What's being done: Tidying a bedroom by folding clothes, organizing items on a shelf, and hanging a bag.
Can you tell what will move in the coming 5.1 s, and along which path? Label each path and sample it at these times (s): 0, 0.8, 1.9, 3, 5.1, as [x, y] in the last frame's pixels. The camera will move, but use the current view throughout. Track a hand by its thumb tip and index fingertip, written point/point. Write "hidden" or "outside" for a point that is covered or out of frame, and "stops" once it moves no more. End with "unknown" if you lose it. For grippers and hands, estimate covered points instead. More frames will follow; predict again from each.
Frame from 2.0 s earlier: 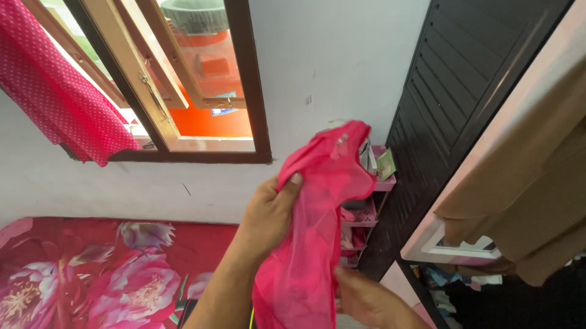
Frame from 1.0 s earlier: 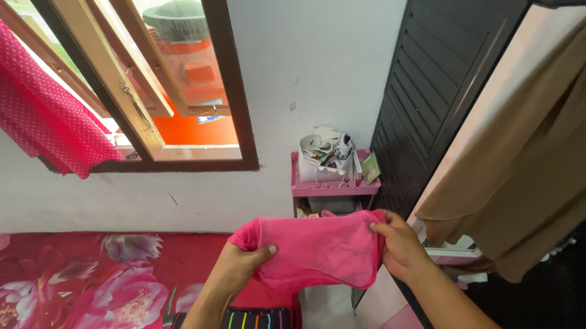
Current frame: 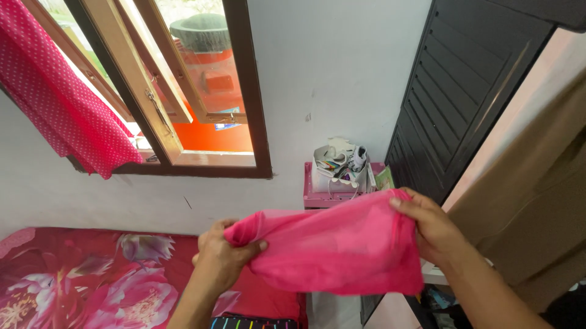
pink mesh cloth: [334, 247] [316, 270] [355, 231] [301, 226] [359, 284]
left hand: [262, 242]/[239, 232] [261, 215]/[254, 222] [333, 222]/[301, 202] [291, 226]/[287, 220] unknown
right hand: [387, 212]/[383, 208] [355, 238]/[336, 245] [377, 209]/[351, 200] [342, 248]/[338, 237] [365, 274]/[365, 273]

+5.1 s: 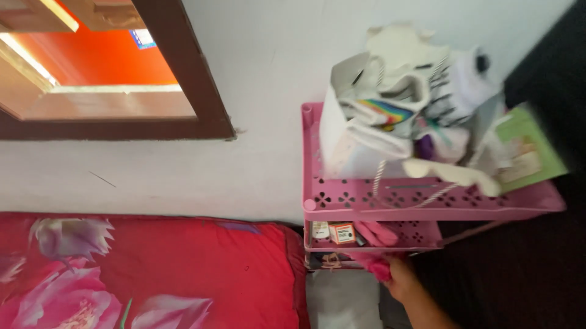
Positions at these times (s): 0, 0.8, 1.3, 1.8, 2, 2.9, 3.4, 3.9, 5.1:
right hand: [385, 252]/[383, 249] [343, 276]/[356, 250] outside/[100, 320] unknown

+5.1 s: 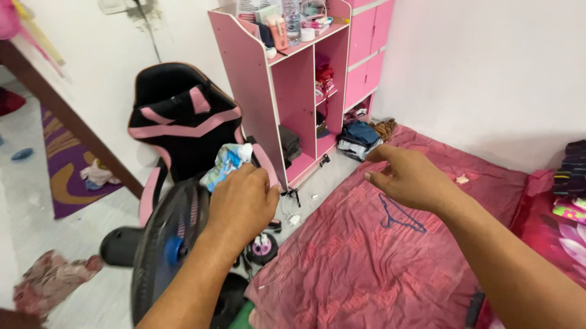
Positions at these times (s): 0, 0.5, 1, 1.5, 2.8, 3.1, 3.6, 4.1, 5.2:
purple and white cartoon towel: [267, 187] [267, 187] [267, 187] [267, 187] [277, 102] [301, 79] [331, 78] [327, 94] [291, 38]
left hand: [277, 188]/[264, 191] [298, 121]/[289, 125] [275, 147]/[269, 148] [269, 162]/[265, 151] [256, 89]/[253, 86] outside [346, 20]/[335, 13] [305, 24]/[304, 44] [324, 69]/[316, 77]
right hand: [371, 175]/[370, 160] [359, 101]/[356, 86] [299, 124]/[295, 114] [274, 181]/[270, 179] [304, 30]/[296, 13] [323, 36]/outside [369, 3]/[362, 15] outside/[365, 1] [347, 92]/[342, 95]

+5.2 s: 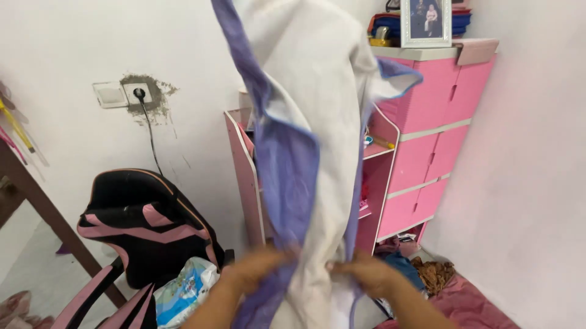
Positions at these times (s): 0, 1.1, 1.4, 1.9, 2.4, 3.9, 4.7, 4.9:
purple and white cartoon towel: [309, 155] [328, 280] [329, 291] [381, 291] [397, 267] [321, 296] [407, 325] [383, 317]
left hand: [291, 243]/[291, 238] [232, 223]/[230, 232] [237, 237]/[246, 237] [293, 295]/[294, 295] [347, 318]/[353, 328] [223, 252]/[219, 235] [296, 234]/[296, 233] [293, 248]/[289, 248]
right hand: [341, 263]/[336, 261] [414, 211]/[404, 215] [415, 218]/[406, 226] [384, 215]/[375, 219] [450, 181]/[436, 169] [454, 275]/[458, 269] [552, 325]/[556, 326] outside

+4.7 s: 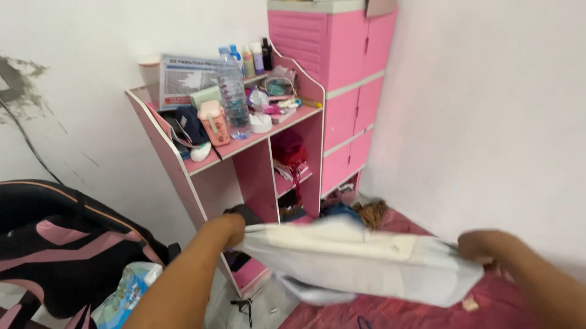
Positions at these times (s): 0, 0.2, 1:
purple and white cartoon towel: [353, 260] [332, 260] [333, 152]
left hand: [236, 208]/[236, 207] [235, 223]/[232, 223] [227, 146]/[224, 124]
right hand: [455, 225]/[458, 225] [455, 247]/[465, 236] [416, 159]/[427, 122]

